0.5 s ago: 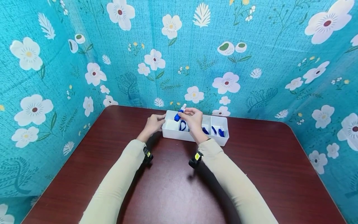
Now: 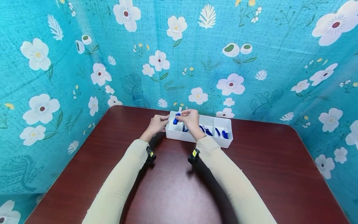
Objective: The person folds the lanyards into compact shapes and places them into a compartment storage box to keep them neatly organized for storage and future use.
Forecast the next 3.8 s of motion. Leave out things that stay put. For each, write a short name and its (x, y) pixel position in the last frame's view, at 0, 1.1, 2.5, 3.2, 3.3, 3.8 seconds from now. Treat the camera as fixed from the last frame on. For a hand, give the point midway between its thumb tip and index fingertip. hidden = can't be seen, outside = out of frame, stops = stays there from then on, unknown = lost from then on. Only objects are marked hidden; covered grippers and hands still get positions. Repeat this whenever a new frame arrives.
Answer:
folded blue and white lanyard: (177, 118) (173, 124) (169, 126) (172, 128) stops
right hand: (181, 115) (177, 121) (173, 121) (176, 120) (177, 119) unknown

